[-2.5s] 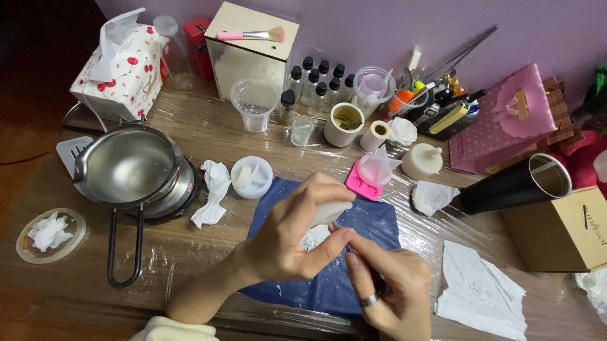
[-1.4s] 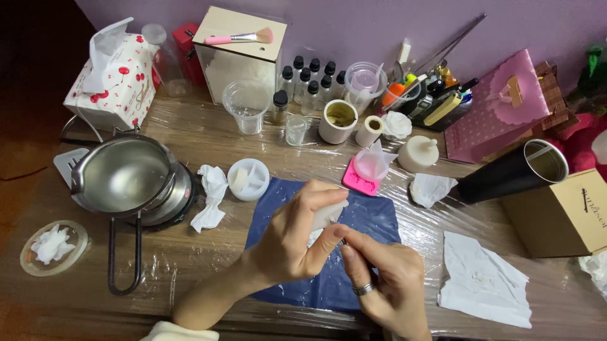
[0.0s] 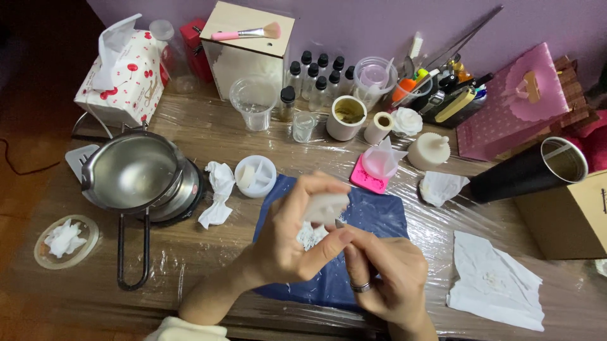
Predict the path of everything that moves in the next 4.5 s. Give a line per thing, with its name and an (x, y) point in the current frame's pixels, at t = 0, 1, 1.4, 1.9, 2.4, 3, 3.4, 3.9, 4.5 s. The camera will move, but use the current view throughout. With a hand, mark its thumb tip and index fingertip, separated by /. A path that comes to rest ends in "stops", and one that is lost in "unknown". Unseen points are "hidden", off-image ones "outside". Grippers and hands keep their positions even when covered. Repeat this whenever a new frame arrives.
white wax wedge: (325, 207) (335, 215) (317, 195) (327, 199) (336, 212) (340, 216) (342, 221) (346, 222) (348, 222)
thin metal carving tool: (341, 227) (345, 236) (340, 240) (351, 235) (345, 238) (347, 238) hidden hidden hidden
left hand: (348, 236)/(346, 190) (344, 228)/(351, 207) (335, 228)/(340, 179) (340, 231)/(341, 182) (351, 229)/(349, 196) (349, 230)/(351, 200) (351, 236)/(355, 204) stops
right hand: (348, 244)/(335, 228) (347, 242)/(335, 238) (341, 247)/(332, 242) (354, 246)/(343, 232) (352, 252)/(340, 235) (353, 249)/(343, 234) (353, 251)/(342, 238) stops

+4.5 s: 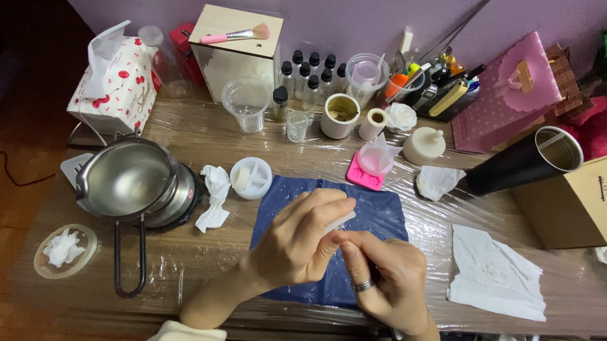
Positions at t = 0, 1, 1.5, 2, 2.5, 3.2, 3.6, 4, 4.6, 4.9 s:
white wax wedge: (338, 222) (310, 205) (308, 203) (321, 206) (328, 216) (338, 222) (342, 219) (347, 223) (326, 213) (312, 198)
thin metal carving tool: hidden (338, 236) (355, 232) (335, 237) (333, 238) (334, 240) (333, 236) (332, 236) (331, 236) (338, 241)
left hand: (341, 235)/(348, 204) (337, 232)/(327, 192) (339, 220)/(326, 185) (331, 245)/(336, 191) (344, 245)/(342, 203) (346, 247)/(352, 208) (345, 248)/(354, 204) (345, 238)/(359, 209) (324, 241)/(340, 196) (311, 216)/(315, 188)
right hand: (346, 248)/(333, 241) (341, 243)/(329, 234) (360, 241)/(345, 231) (342, 252)/(332, 249) (344, 260)/(334, 252) (344, 264)/(335, 250) (345, 258)/(329, 248) (346, 255)/(329, 249) (335, 244)/(322, 250) (339, 249)/(324, 248)

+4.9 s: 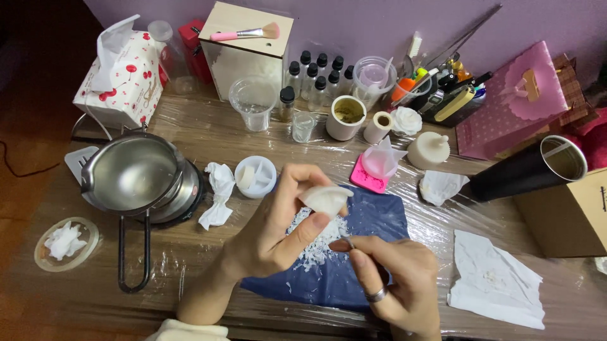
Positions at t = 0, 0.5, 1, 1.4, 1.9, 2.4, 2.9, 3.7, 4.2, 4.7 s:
white wax wedge: (325, 200) (324, 187) (338, 198) (335, 199) (339, 206) (341, 212) (342, 211) (339, 216) (338, 219) (337, 221)
thin metal carving tool: (349, 243) (368, 243) (372, 238) (347, 235) (339, 230) stops
left hand: (325, 217)/(328, 190) (313, 198)/(331, 171) (326, 207)/(350, 186) (350, 245)/(347, 187) (349, 236)/(347, 198) (351, 240)/(349, 203) (351, 236)/(350, 203) (338, 240)/(348, 208) (335, 245)/(346, 215) (334, 245)/(344, 218)
right hand: (350, 251)/(334, 250) (375, 242)/(354, 240) (373, 234)/(368, 242) (352, 245)/(335, 227) (347, 255)/(328, 227) (350, 259)/(334, 230) (354, 254)/(334, 228) (350, 249)/(328, 232) (346, 250)/(324, 242) (346, 249)/(326, 242)

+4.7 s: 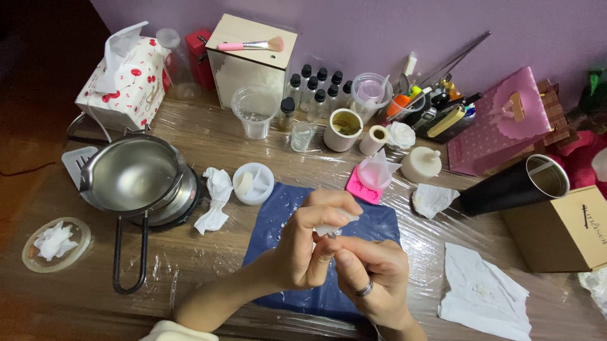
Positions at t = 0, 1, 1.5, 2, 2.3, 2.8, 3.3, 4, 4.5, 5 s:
white wax wedge: (334, 224) (336, 228) (337, 228) (342, 223) (341, 221) (336, 214) (321, 195) (326, 191) (332, 189) (347, 200)
thin metal carving tool: (334, 236) (337, 240) (339, 242) (344, 234) (347, 236) (343, 227) (364, 236) (374, 234) (367, 281) (371, 279)
left hand: (331, 246)/(340, 221) (337, 250)/(346, 223) (338, 253)/(348, 225) (326, 236)/(353, 218) (324, 222)/(362, 218) (321, 214)/(352, 216) (306, 194)/(325, 185) (317, 203)/(323, 176) (321, 199)/(337, 178) (349, 219)/(351, 184)
right hand: (341, 253)/(321, 246) (346, 251)/(324, 258) (349, 249)/(324, 254) (354, 241)/(326, 242) (357, 238)/(325, 247) (353, 233)/(323, 242) (367, 241)/(341, 242) (379, 236)/(372, 241) (358, 229)/(359, 186) (360, 228)/(358, 179)

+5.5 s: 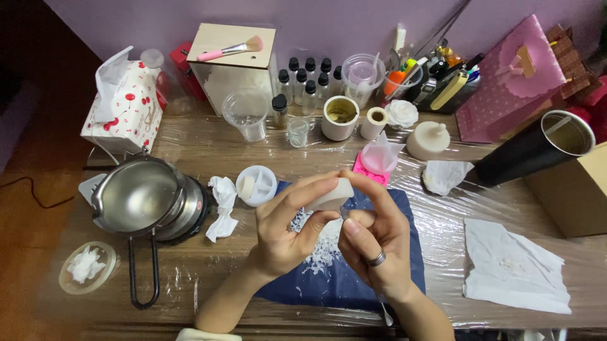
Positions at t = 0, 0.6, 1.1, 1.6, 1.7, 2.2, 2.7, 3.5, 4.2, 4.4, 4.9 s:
white wax wedge: (332, 195) (335, 205) (340, 214) (342, 217) (343, 218) (342, 221) (347, 221) (310, 198) (311, 196) (307, 194) (303, 194)
thin metal carving tool: (370, 275) (368, 277) (368, 280) (369, 285) (369, 285) (372, 287) (375, 289) (361, 243) (360, 226) (368, 233) (357, 207)
left hand: (335, 213)/(331, 183) (333, 221)/(334, 192) (339, 228)/(340, 200) (343, 228)/(343, 205) (342, 228)/(344, 206) (342, 231)/(343, 206) (341, 232)/(351, 210) (326, 215)/(306, 185) (326, 207)/(332, 177) (324, 203)/(328, 174) (330, 203)/(324, 175)
right hand: (348, 223)/(347, 172) (349, 230)/(344, 181) (353, 234)/(346, 188) (355, 233)/(347, 193) (354, 232)/(345, 195) (355, 231)/(344, 192) (358, 228)/(347, 188) (397, 240)/(372, 241) (361, 234)/(348, 231) (384, 247)/(352, 231) (364, 212)/(355, 208)

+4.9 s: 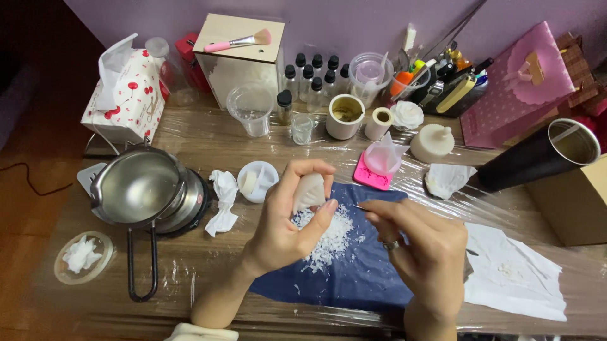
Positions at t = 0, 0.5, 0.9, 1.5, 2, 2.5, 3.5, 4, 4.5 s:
white wax wedge: (309, 192) (302, 201) (307, 199) (312, 208) (314, 218) (313, 216) (316, 225) (320, 227) (320, 227)
thin metal carving tool: (363, 207) (368, 217) (349, 216) (348, 229) (348, 236) stops
left hand: (335, 203)/(331, 174) (327, 204)/(318, 188) (326, 204)/(331, 173) (362, 247)/(334, 183) (354, 252)/(332, 196) (353, 250)/(329, 191) (356, 249)/(331, 198) (358, 248)/(336, 198) (358, 248)/(337, 197)
right hand: (371, 214)/(361, 209) (396, 229)/(368, 215) (378, 239)/(358, 209) (376, 239)/(365, 216) (394, 260)/(361, 224) (394, 260)/(363, 223) (392, 258)/(360, 227) (398, 270)/(360, 229) (407, 279)/(359, 229)

